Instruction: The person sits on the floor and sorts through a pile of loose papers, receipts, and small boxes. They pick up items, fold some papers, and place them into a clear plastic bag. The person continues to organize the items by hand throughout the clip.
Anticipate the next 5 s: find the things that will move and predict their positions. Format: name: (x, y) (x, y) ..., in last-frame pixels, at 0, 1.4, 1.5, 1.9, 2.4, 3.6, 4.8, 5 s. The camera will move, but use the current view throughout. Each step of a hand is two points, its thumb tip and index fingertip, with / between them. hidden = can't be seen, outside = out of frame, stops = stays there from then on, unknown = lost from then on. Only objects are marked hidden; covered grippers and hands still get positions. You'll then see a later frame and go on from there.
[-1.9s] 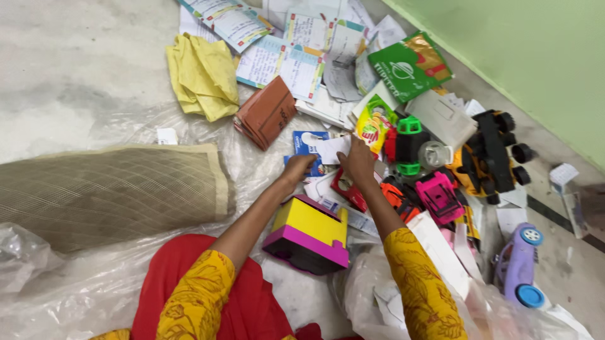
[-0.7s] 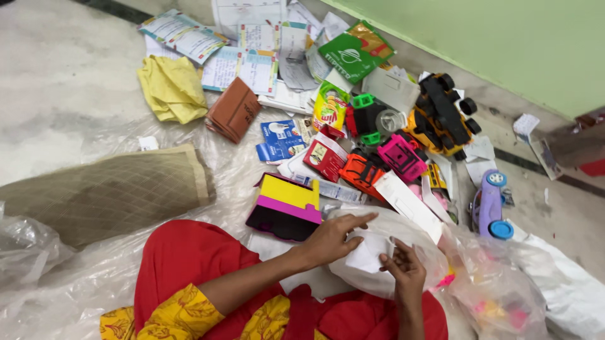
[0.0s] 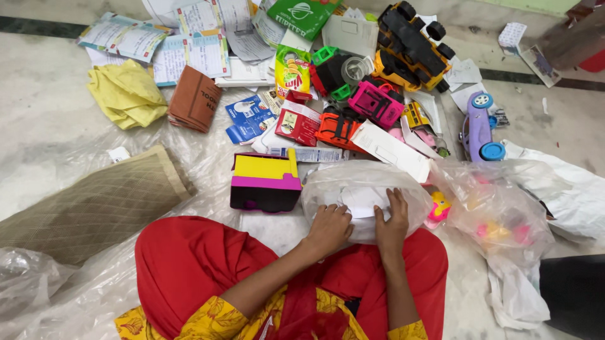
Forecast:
small white paper slip: (364, 201) (319, 197) (319, 197) hidden hidden hidden hidden hidden
handwritten diary page with colourful border: (192, 58) (192, 58) (192, 58) (192, 58) (194, 52) (314, 151) (367, 210) (375, 205)
left hand: (351, 228)/(346, 221) (198, 113)/(206, 114) (201, 108)/(211, 109) (197, 100)/(204, 97) (192, 99)/(200, 98) (274, 139)/(278, 120) (337, 213)/(345, 171) (341, 209)/(362, 181)
right hand: (377, 207)/(388, 190) (249, 127)/(242, 117) (236, 111)/(229, 103) (228, 74)/(230, 69) (221, 72)/(224, 70) (367, 176)/(371, 162) (405, 210)/(406, 203) (404, 213)/(418, 199)

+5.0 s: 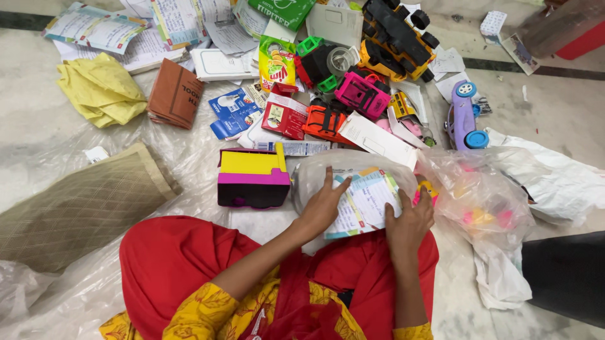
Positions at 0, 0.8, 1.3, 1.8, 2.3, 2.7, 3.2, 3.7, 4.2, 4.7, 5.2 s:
handwritten diary page with colourful border: (361, 201) (332, 172) (338, 180) (339, 184) (338, 179) (340, 184) (348, 180) stops
brown notebook cover: (175, 93) (175, 93) (175, 93) (175, 93) (175, 93) (175, 93) (175, 93) (175, 93) (172, 93) (169, 91) (233, 84)
clear plastic bag of papers: (352, 175) (352, 175) (339, 179) (341, 187) (340, 189) (344, 193) (345, 190) (350, 185) stops
left hand: (328, 206)/(348, 177) (321, 181)/(313, 145) (320, 206)/(320, 201) (335, 205)/(321, 206) (341, 217)/(330, 216) (326, 208)/(318, 191) (334, 199)/(338, 185) (190, 120)/(198, 116) (170, 117)/(165, 116) (165, 108)/(159, 109) (182, 102)/(180, 91)
right hand: (390, 207)/(403, 193) (323, 184)/(346, 167) (343, 211)/(356, 206) (363, 240)/(353, 233) (330, 205)/(329, 174) (330, 210)/(342, 176) (337, 190)/(338, 175) (247, 185)/(241, 172) (182, 156)/(180, 152) (189, 144)/(187, 141) (252, 94)/(228, 109)

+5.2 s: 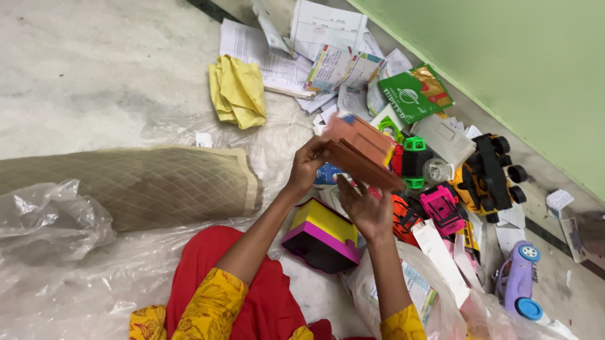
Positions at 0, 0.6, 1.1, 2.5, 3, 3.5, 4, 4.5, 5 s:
brown notebook cover: (361, 153) (377, 291) (419, 336) (400, 298) (389, 286) (385, 279) (397, 283) (403, 290) (403, 290)
clear plastic bag of papers: (405, 293) (405, 293) (405, 293) (394, 286) (391, 282) (404, 296) (408, 293) (400, 280) (400, 280)
left hand: (326, 153)/(331, 145) (364, 211)/(364, 237) (405, 274)/(410, 290) (373, 291)/(387, 269) (360, 315)/(362, 298) outside/(403, 338) (399, 264)/(397, 254) (309, 154)/(308, 153) (270, 119)/(275, 120)
right hand: (386, 178)/(353, 175) (389, 333)/(382, 307) outside (368, 295)/(400, 271) (364, 276)/(395, 261) (371, 273)/(393, 261) (398, 288)/(397, 268) (342, 219)/(334, 203) (278, 132)/(272, 128)

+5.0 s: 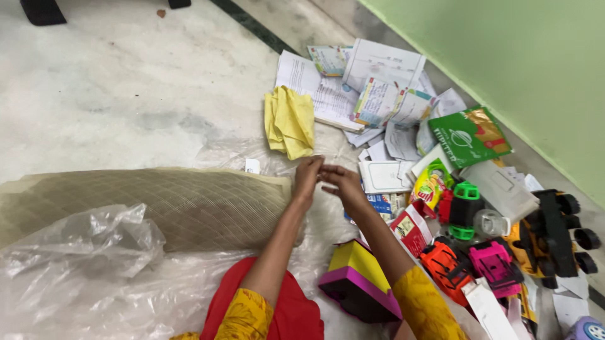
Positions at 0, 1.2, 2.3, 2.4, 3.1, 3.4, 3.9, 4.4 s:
bundle of white written papers: (317, 92) (303, 92) (404, 188) (432, 218) outside outside outside outside
clear plastic bag of papers: (444, 323) (444, 323) (444, 323) (444, 323) (444, 323) (444, 323) outside outside
left hand: (320, 160)/(323, 160) (309, 156)/(314, 153) (401, 204)/(404, 185) (436, 248)/(441, 230) outside outside outside/(460, 325) (455, 325)/(456, 317)
right hand: (327, 174)/(321, 169) (324, 133)/(321, 133) (465, 274)/(453, 243) (507, 330)/(479, 288) outside outside outside outside

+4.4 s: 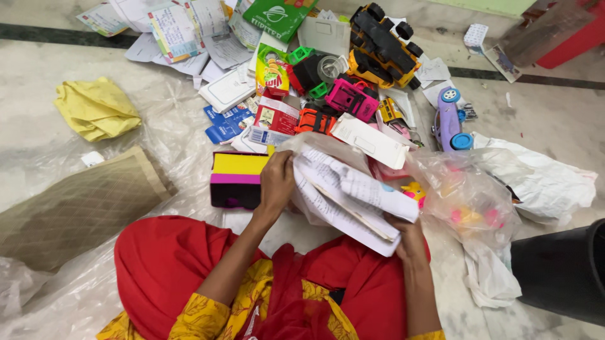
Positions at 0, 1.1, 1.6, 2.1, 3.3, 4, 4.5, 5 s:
bundle of white written papers: (352, 198) (333, 189) (336, 179) (344, 171) (332, 178) (331, 168) (318, 172) (322, 171)
left hand: (290, 159)/(290, 153) (358, 216)/(376, 203) (352, 219)/(364, 198) (348, 207)/(361, 179) (343, 194)/(346, 186) (348, 187)/(352, 175) (361, 190)/(360, 177) (367, 204)/(354, 173)
right hand: (387, 220)/(393, 201) (381, 190)/(366, 185) (380, 184)/(381, 178) (389, 185)/(391, 171) (385, 192)/(384, 191) (392, 182)/(392, 183) (381, 188)/(383, 188) (364, 168)/(366, 165)

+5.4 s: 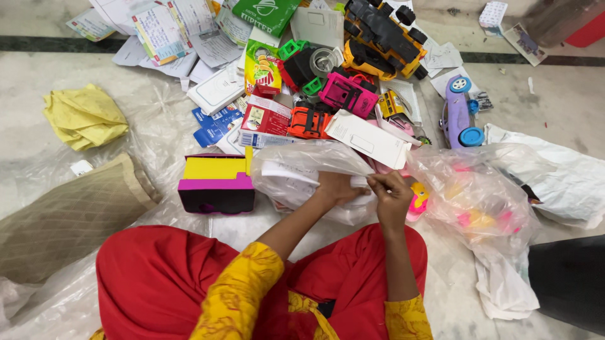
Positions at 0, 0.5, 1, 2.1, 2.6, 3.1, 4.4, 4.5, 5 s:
bundle of white written papers: (307, 179) (305, 179) (311, 178) (316, 171) (315, 174) (318, 178) (320, 187) (318, 190) (321, 185)
clear plastic bag of papers: (317, 181) (314, 180) (312, 172) (310, 171) (311, 168) (312, 174) (335, 181) (336, 187) (328, 190)
left hand: (369, 192)/(352, 164) (266, 180)/(258, 201) (260, 178)/(260, 191) (254, 169)/(248, 179) (245, 139)/(245, 133) (271, 142)/(270, 132) (285, 146)/(285, 146) (288, 144)/(286, 145) (296, 205)/(273, 221)
right hand: (369, 179)/(371, 175) (296, 187)/(294, 168) (292, 161)/(303, 158) (285, 177)/(282, 171) (287, 187)/(285, 173) (293, 188)/(291, 175) (307, 204)/(301, 192) (305, 208)/(299, 196) (303, 195)/(298, 175)

